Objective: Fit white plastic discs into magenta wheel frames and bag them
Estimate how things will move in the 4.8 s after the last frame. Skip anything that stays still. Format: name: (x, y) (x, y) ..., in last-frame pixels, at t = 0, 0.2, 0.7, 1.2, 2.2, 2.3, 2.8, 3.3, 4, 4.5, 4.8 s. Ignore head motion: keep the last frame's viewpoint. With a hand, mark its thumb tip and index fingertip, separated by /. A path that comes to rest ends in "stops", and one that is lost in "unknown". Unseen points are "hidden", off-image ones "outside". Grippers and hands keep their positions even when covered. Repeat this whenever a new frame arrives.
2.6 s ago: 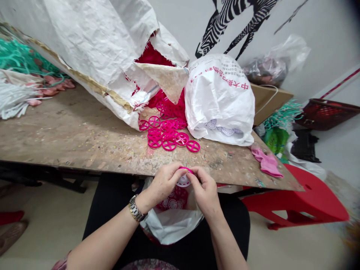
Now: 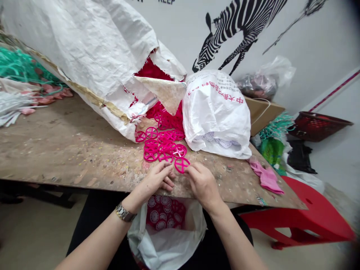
magenta wheel frame: (182, 165) (174, 172) (173, 169) (172, 170) (175, 180) (177, 182) (181, 189) (182, 184) (185, 192) (181, 224) hidden
white plastic disc: hidden hidden hidden hidden (179, 180) (179, 182) (182, 194) (181, 185) (184, 193) (181, 226) hidden
left hand: (175, 165)/(174, 167) (176, 169)/(175, 171) (174, 167)/(174, 166) (174, 166)/(173, 164) (179, 181)/(180, 174) (179, 182)/(181, 175) (181, 187)/(182, 193) (182, 192)/(185, 175) (184, 194)/(189, 188) (168, 167)/(169, 162) (166, 163)/(165, 164)
right hand: (185, 171)/(183, 174) (179, 180)/(176, 180) (199, 137)/(200, 138) (205, 136)/(203, 138) (184, 179)/(186, 175) (183, 180)/(182, 176) (186, 188)/(183, 189) (185, 189)/(183, 182) (186, 190)/(184, 188) (187, 212)/(183, 203) (188, 206)/(183, 202)

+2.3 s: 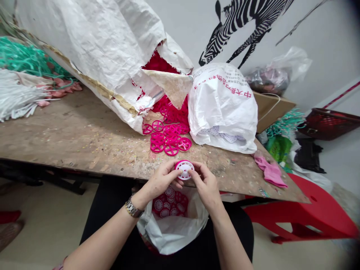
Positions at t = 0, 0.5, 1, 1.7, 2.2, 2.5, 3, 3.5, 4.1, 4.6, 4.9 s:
magenta wheel frame: (183, 169) (188, 174) (188, 170) (191, 177) (186, 206) hidden hidden hidden hidden hidden hidden
white plastic disc: (185, 170) (188, 180) (187, 173) (190, 180) (186, 209) hidden hidden hidden hidden hidden hidden
magenta wheel frame: (172, 150) (172, 150) (172, 150) (172, 150) (172, 150) (171, 149) (186, 170) (182, 164) (181, 163) (180, 161) (180, 159)
white plastic disc: hidden hidden hidden hidden hidden hidden hidden hidden hidden (215, 133) (211, 143)
left hand: (185, 170)/(186, 165) (187, 174)/(188, 180) (188, 178)/(190, 164) (189, 181)/(194, 176) (174, 158)/(175, 153) (172, 154)/(171, 156) (183, 164)/(182, 170) (182, 160)/(183, 161) (181, 158)/(181, 160) (180, 156)/(179, 157) (180, 155)/(179, 155)
right hand: (189, 169)/(188, 165) (191, 176)/(188, 177) (190, 176)/(189, 170) (191, 178)/(190, 176) (192, 197)/(188, 190) (192, 193)/(188, 189) (191, 168)/(187, 166) (204, 148)/(199, 148) (210, 127)/(218, 127) (217, 131)/(220, 130) (215, 137)/(215, 141)

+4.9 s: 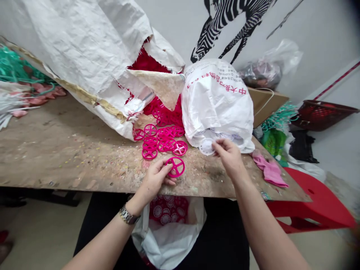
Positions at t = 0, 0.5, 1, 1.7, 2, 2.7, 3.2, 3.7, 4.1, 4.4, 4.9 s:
magenta wheel frame: (175, 167) (175, 175) (179, 182) (180, 185) (183, 186) (185, 192) (176, 225) hidden hidden hidden hidden
white plastic disc: (208, 147) (178, 172) (179, 181) (179, 181) (182, 183) (183, 193) (176, 225) hidden hidden hidden hidden
magenta wheel frame: hidden hidden hidden hidden hidden hidden hidden hidden (189, 183) (193, 169) (177, 176)
left hand: (174, 164)/(174, 162) (177, 173)/(180, 166) (179, 179)/(183, 174) (180, 187)/(179, 168) (180, 188)/(181, 171) (181, 187)/(185, 187) (168, 157)/(168, 154) (168, 154)/(169, 154) (185, 191)/(191, 190) (182, 178)/(183, 168) (180, 168)/(180, 170)
right hand: (211, 141)/(211, 144) (183, 169)/(186, 171) (184, 177)/(181, 172) (184, 187)/(181, 175) (187, 187)/(184, 175) (183, 187)/(182, 189) (182, 217)/(180, 208) (189, 210)/(183, 206) (194, 174)/(193, 173) (199, 169)/(199, 167) (202, 174)/(192, 163)

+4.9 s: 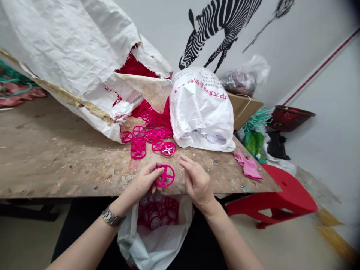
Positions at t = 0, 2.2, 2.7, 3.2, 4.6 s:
magenta wheel frame: (164, 175) (161, 173) (161, 172) (161, 170) (160, 168)
left hand: (167, 167)/(167, 170) (160, 165)/(160, 171) (160, 164)/(160, 169) (161, 163)/(161, 165) (161, 165)/(160, 162)
right hand: (187, 171)/(177, 161) (210, 122)/(213, 119) (199, 125)/(201, 118) (191, 130)/(193, 123) (212, 151)/(213, 148)

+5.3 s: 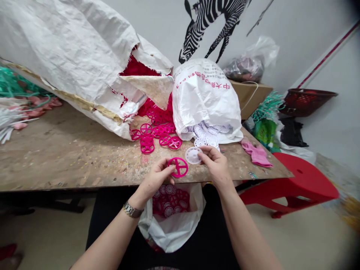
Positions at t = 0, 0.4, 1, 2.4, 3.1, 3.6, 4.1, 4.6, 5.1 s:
magenta wheel frame: (178, 167) (179, 171) (175, 170) (181, 175) (179, 171) (181, 172) (171, 218) hidden hidden
white plastic disc: (193, 155) (185, 163) (187, 168) (181, 178) (179, 172) (180, 174) (171, 217) hidden hidden
magenta wheel frame: (174, 143) (174, 143) (174, 143) (174, 143) (174, 143) (174, 143) (174, 143) (174, 144) (165, 166)
left hand: (177, 165)/(177, 164) (179, 170)/(179, 170) (178, 169)/(178, 165) (181, 177)/(185, 174) (178, 175)/(180, 167) (180, 180)/(181, 167) (164, 163)/(164, 158) (163, 160)/(162, 158) (168, 160)/(168, 161)
right hand: (198, 152)/(199, 149) (189, 163)/(189, 165) (191, 167)/(195, 169) (185, 173)/(184, 175) (181, 176)/(180, 167) (181, 179)/(181, 170) (187, 166)/(183, 160) (174, 148)/(174, 149) (172, 169)/(170, 165)

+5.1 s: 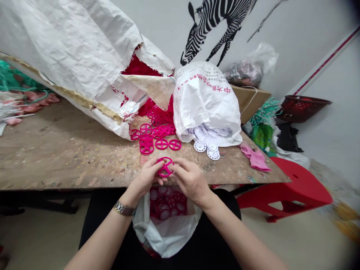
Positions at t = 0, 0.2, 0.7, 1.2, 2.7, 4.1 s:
magenta wheel frame: (165, 167) (166, 167) (167, 166) (166, 166) (176, 174) (177, 175)
white plastic disc: hidden hidden (215, 145) (201, 147) (176, 179) (177, 178)
left hand: (168, 162)/(168, 162) (168, 162)/(167, 163) (168, 162)/(168, 162) (166, 162)/(166, 162) (176, 177)/(178, 178) (176, 182)/(179, 168)
right hand: (173, 170)/(170, 166) (201, 150)/(201, 143) (214, 146)/(215, 140) (208, 150)/(206, 149) (181, 175)/(179, 176) (178, 179)/(179, 176)

